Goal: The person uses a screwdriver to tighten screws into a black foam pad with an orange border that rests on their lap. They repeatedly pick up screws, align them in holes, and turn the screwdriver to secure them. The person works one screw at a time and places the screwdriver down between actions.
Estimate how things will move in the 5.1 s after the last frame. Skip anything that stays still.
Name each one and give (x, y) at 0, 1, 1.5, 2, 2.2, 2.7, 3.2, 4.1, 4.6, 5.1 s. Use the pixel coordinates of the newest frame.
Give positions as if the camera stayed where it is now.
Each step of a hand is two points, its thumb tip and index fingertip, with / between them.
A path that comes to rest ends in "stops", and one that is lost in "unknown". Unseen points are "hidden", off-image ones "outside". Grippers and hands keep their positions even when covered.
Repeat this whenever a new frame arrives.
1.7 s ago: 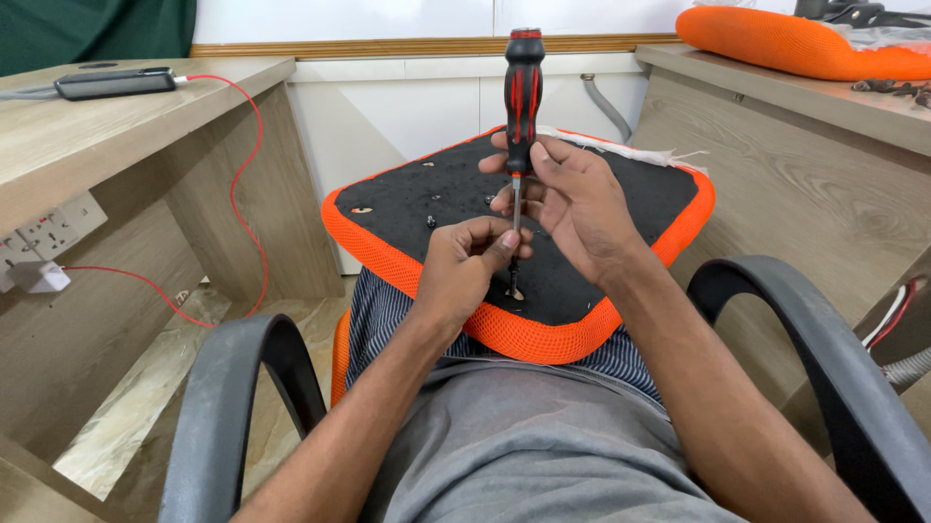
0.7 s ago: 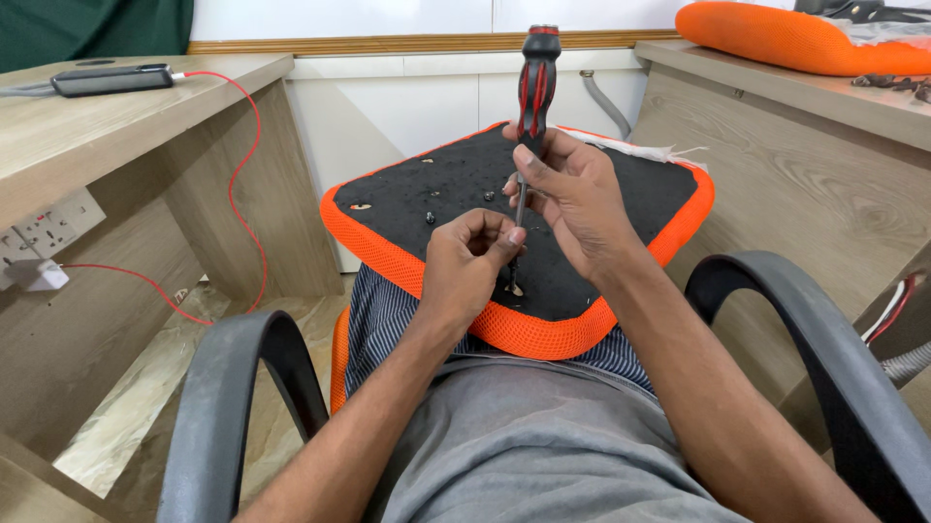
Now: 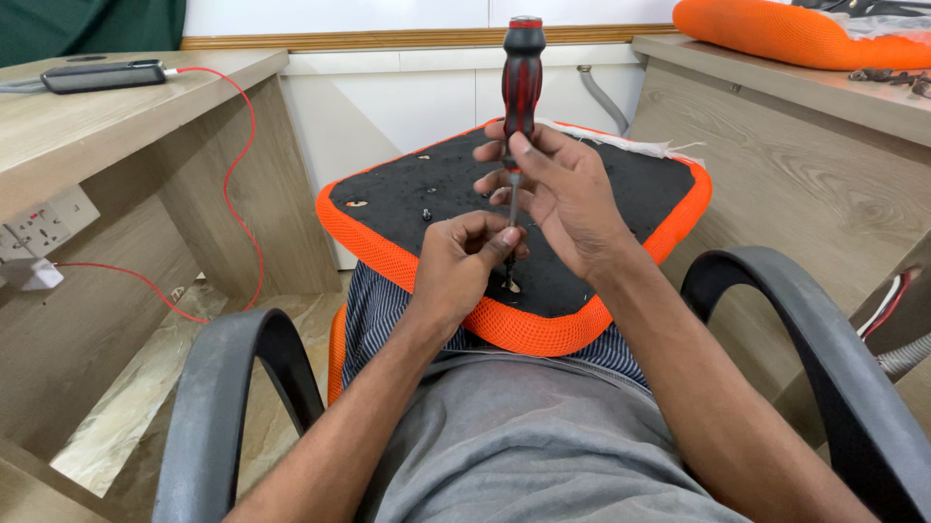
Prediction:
right hand: (518, 141)/(493, 134) (530, 130)/(501, 124) (536, 129)/(495, 130) (534, 135)/(496, 134) (520, 142)/(491, 139) (528, 145)/(497, 133) (517, 149)/(509, 131) (528, 144)/(488, 149) (506, 163)/(501, 149) (518, 160)/(508, 150)

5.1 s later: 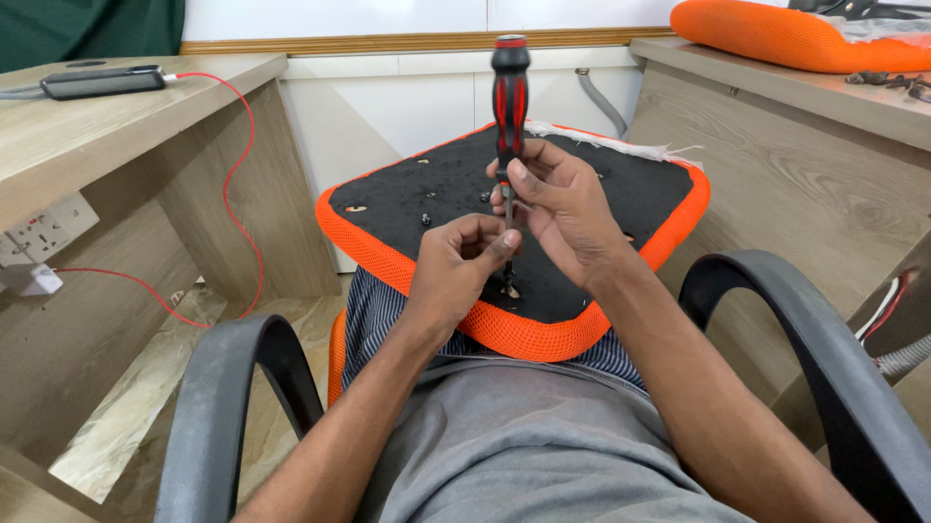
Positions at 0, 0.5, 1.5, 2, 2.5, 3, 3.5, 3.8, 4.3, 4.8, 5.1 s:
right hand: (514, 166)/(505, 156) (538, 150)/(488, 142) (510, 174)/(503, 151) (508, 179)/(513, 155) (517, 170)/(511, 149) (516, 170)/(498, 145) (520, 166)/(493, 146) (512, 168)/(509, 139) (518, 164)/(521, 143) (514, 174)/(507, 143) (514, 169)/(493, 149)

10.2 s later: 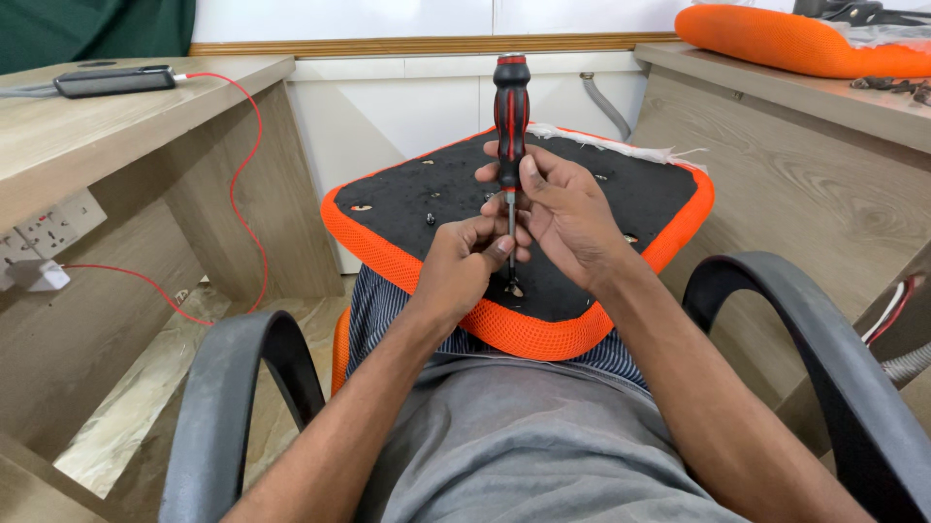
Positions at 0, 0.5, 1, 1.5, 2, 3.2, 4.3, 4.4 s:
red and black screwdriver: (511, 166) (514, 162) (522, 163) (505, 164) (502, 165) (530, 165) stops
right hand: (528, 158)/(492, 152) (500, 179)/(493, 158) (509, 185)/(507, 146) (521, 154)/(490, 152) (514, 156)/(490, 148) (518, 151)/(518, 146) (523, 169)/(494, 140) (524, 173)/(497, 141)

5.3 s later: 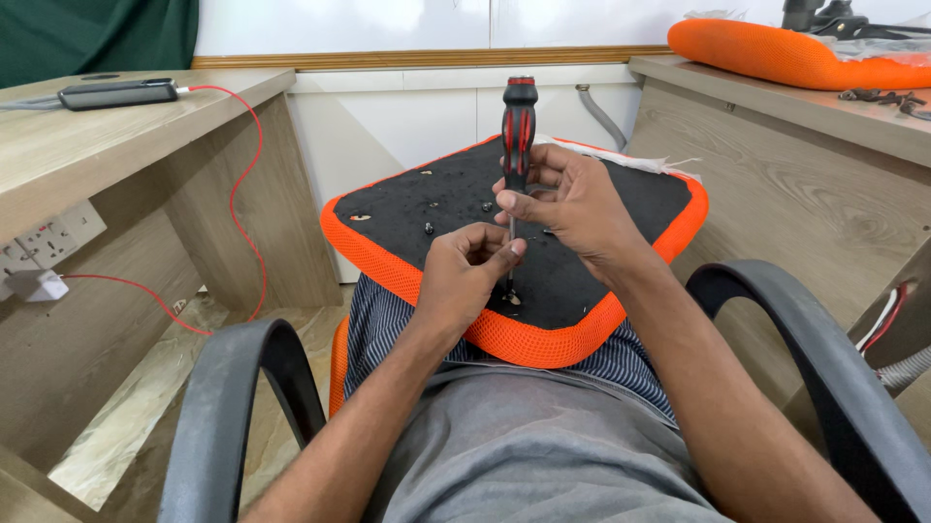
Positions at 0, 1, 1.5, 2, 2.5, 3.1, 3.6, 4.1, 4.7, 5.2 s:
red and black screwdriver: (515, 182) (513, 184) (507, 185) (512, 185) (506, 187) (527, 187) (524, 187) (516, 188) (537, 191) (512, 189)
left hand: (521, 243)/(520, 250) (519, 250)/(527, 246) (512, 247)/(524, 245) (515, 247)/(526, 252) (524, 261)/(523, 260) (523, 261)/(514, 260) (520, 259)/(516, 248) (520, 258)/(524, 261) (525, 261)/(514, 266) (515, 260)/(514, 264)
right hand: (500, 200)/(506, 171) (509, 190)/(504, 168) (507, 191)/(499, 174) (520, 188)/(499, 169) (509, 188)/(493, 169) (509, 183)/(503, 174) (508, 196)/(516, 169) (514, 195)/(508, 166) (526, 204)/(504, 171) (521, 182)/(495, 167)

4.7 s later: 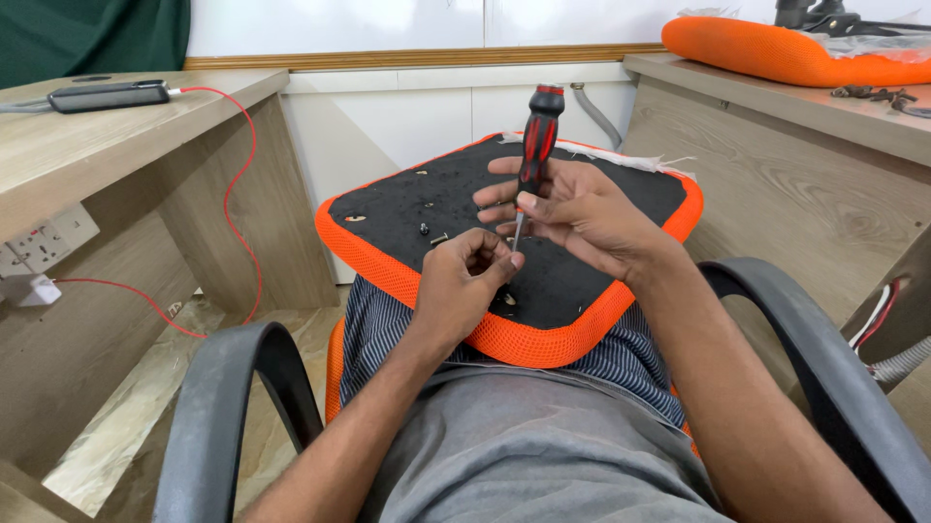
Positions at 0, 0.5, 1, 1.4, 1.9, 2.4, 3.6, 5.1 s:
red and black screwdriver: (529, 187) (504, 186) (502, 189) (510, 189) (518, 190) (508, 188) (504, 190) (617, 150)
right hand: (518, 201)/(496, 168) (513, 179)/(487, 165) (504, 199)/(492, 177) (506, 206)/(512, 184) (516, 187)/(505, 165) (522, 163)/(489, 158) (502, 171)/(488, 172) (598, 142)/(611, 132)

